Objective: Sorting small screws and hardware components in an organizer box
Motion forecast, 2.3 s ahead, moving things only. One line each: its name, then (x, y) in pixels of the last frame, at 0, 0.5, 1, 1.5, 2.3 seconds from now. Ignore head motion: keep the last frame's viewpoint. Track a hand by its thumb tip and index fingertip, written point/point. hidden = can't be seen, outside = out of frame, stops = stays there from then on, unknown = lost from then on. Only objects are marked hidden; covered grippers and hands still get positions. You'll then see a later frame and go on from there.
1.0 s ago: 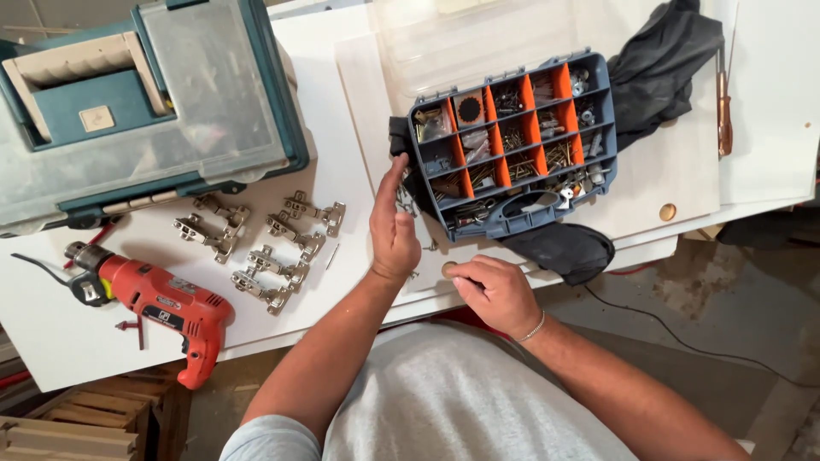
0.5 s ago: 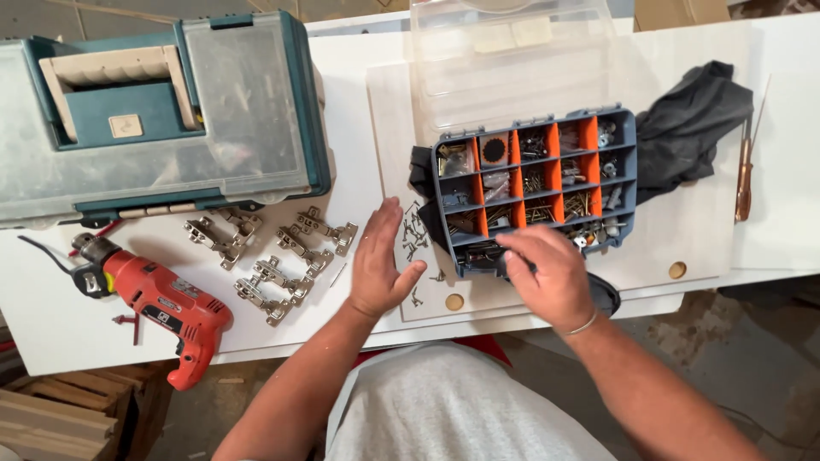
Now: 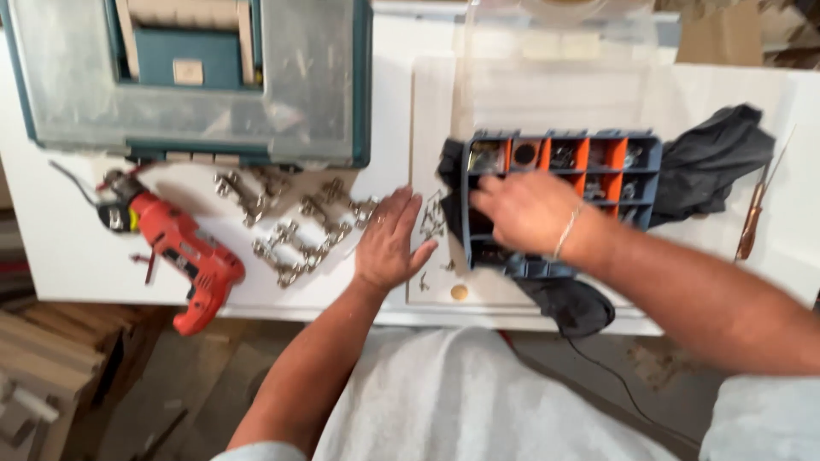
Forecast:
right hand: (498, 221)/(493, 211) (486, 225)/(498, 212) (476, 231)/(479, 214) (478, 231)/(479, 204) (492, 223)/(485, 206)

